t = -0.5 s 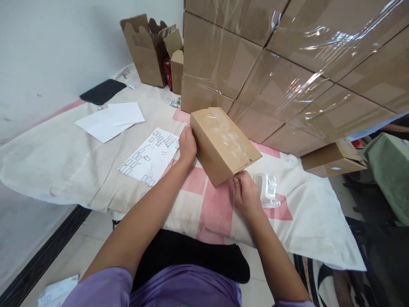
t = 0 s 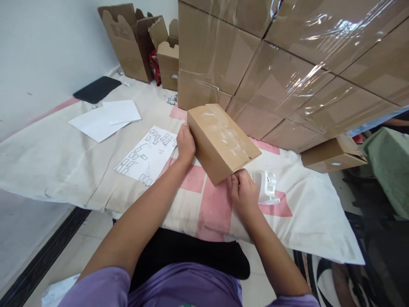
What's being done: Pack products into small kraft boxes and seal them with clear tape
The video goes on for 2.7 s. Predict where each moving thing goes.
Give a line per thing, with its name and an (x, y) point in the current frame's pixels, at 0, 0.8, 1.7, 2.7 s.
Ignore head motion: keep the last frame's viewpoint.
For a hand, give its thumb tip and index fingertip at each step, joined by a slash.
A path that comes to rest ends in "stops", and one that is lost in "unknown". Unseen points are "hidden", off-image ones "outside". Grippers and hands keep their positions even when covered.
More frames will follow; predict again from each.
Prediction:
small taped kraft box: (222, 142) (219, 147) (268, 150) (326, 122)
left hand: (185, 121)/(190, 134) (184, 126)/(189, 134) (192, 129)/(201, 132) (108, 81)/(103, 79)
right hand: (234, 176)/(231, 180) (227, 178)/(246, 169) (267, 187)/(310, 172) unknown

